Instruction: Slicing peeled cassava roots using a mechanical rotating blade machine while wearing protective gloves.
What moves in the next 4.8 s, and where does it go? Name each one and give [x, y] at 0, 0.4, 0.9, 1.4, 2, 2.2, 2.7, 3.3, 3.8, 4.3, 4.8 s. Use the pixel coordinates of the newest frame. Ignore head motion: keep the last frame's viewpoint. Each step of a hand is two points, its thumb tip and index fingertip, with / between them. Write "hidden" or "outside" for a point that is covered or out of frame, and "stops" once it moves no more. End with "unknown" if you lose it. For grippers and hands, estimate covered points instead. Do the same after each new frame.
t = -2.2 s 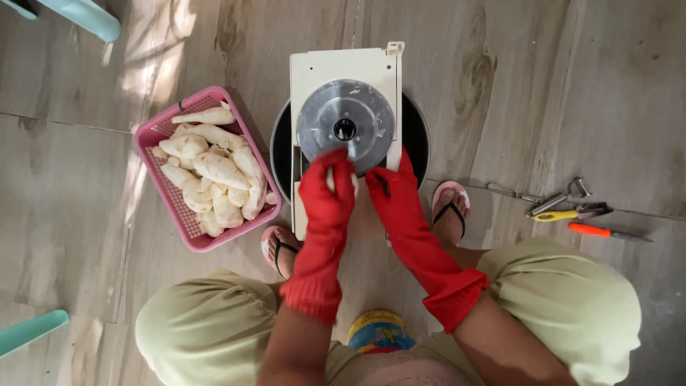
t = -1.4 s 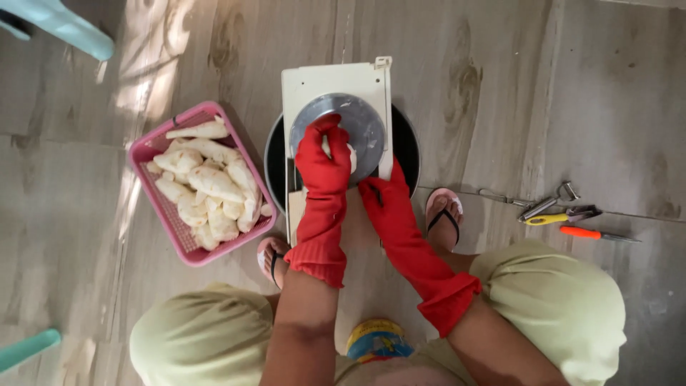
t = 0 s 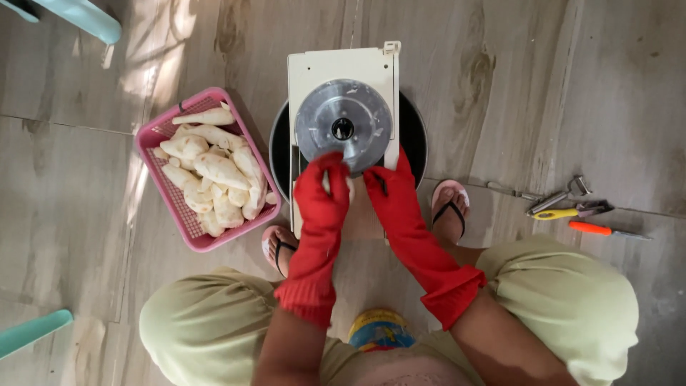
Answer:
peeled cassava piece: [339, 186] [340, 177] [340, 154] [343, 136] [339, 168] [347, 185] [347, 182] [348, 163] [349, 173] stops
left hand: [337, 162]/[341, 158] [338, 149]/[340, 146] [337, 128]/[342, 124] [336, 109]/[336, 99] [340, 186]/[335, 156] [347, 202]/[342, 173] [346, 195]/[337, 170] [344, 172]/[335, 156] [344, 182]/[337, 161] [341, 185]/[336, 164] [342, 187]/[335, 164]
right hand: [365, 175]/[365, 166] [366, 174]/[363, 167] [366, 171]/[364, 160] [364, 168]/[370, 149] [363, 170]/[366, 164] [363, 169]/[365, 163] stops

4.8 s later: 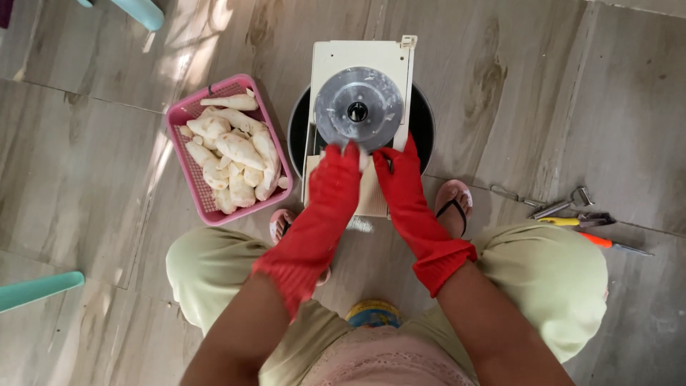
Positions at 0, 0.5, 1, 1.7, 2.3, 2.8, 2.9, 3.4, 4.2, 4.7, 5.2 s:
peeled cassava piece: [361, 159] [361, 161] [357, 169] [372, 130] [372, 126] [376, 122] [373, 133] [374, 134] [363, 165] [357, 165] [351, 164]
left hand: [355, 169]/[351, 146] [356, 173]/[351, 148] [351, 177]/[347, 152] [363, 133]/[359, 128] [361, 121]/[356, 122] [368, 138]/[362, 118] [364, 147]/[359, 129] [367, 126]/[360, 129] [359, 172]/[355, 153] stops

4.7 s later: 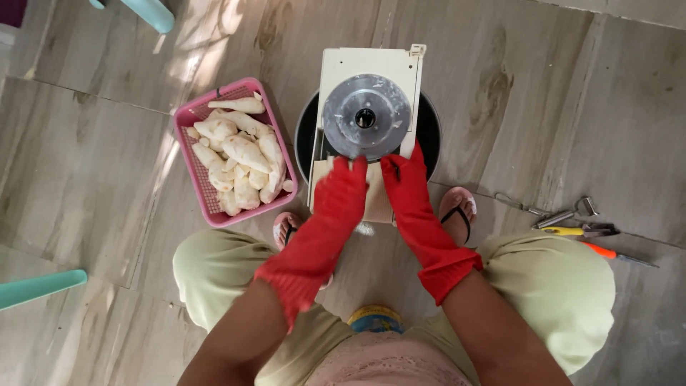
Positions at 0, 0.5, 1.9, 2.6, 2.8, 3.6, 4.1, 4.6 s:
peeled cassava piece: [361, 168] [355, 168] hidden [381, 137] [381, 137] [382, 137] [382, 140] [377, 149]
left hand: [363, 181]/[360, 157] [364, 179]/[361, 160] [358, 184]/[352, 164] [368, 140]/[366, 127] [362, 177]/[359, 161] [369, 152]/[370, 132] [371, 151]/[369, 125] [369, 153]/[363, 144]

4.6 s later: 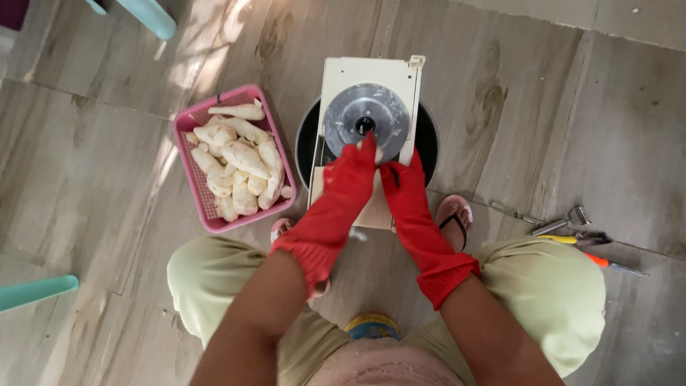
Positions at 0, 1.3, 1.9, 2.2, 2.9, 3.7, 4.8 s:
peeled cassava piece: [376, 153] [375, 165] [377, 153] [378, 146] [373, 169] [380, 146] [375, 147]
left hand: [369, 157]/[363, 148] [366, 173]/[366, 153] [362, 181]/[360, 168] [369, 149]/[366, 133] [365, 172]/[365, 152] [374, 146]/[367, 146] [367, 147]/[376, 130]

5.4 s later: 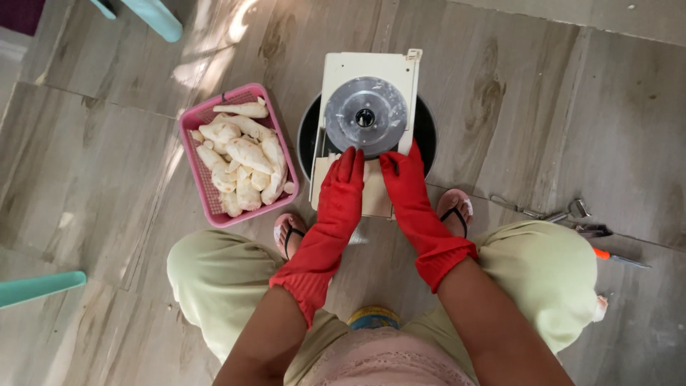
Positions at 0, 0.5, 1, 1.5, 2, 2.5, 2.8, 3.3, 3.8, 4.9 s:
peeled cassava piece: [374, 145] [376, 147] [373, 153] [374, 154] [373, 155] [374, 156] [371, 162] [374, 145] [373, 144] [371, 137]
left hand: [359, 175]/[361, 152] [377, 146]/[374, 125] [370, 152]/[373, 132] [375, 153]/[376, 131] [373, 154]/[373, 130] [370, 161]/[376, 134] [369, 160]/[374, 137] [373, 146]/[375, 125] [372, 146]/[375, 125] [367, 142]/[376, 118]

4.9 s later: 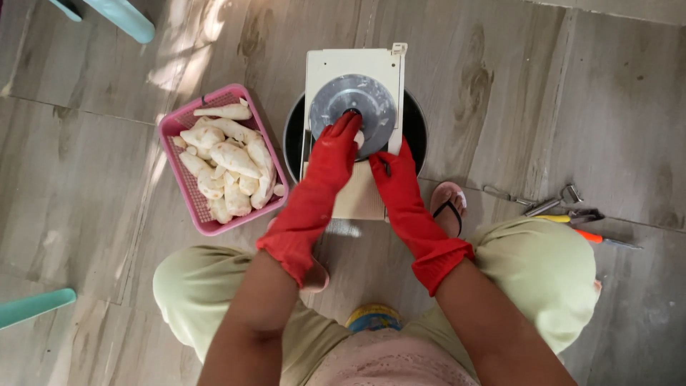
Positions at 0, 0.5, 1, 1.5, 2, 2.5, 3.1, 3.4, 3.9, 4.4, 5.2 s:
peeled cassava piece: [358, 138] [354, 171] [356, 171] [358, 172] [368, 141] [362, 144] [366, 147] [359, 159] stops
left hand: [354, 144]/[362, 119] [351, 178]/[352, 154] [358, 175]/[355, 154] [356, 172]/[354, 153] [364, 148]/[365, 128] [358, 149]/[358, 128] [363, 154]/[361, 131] [356, 164]/[354, 141] stops

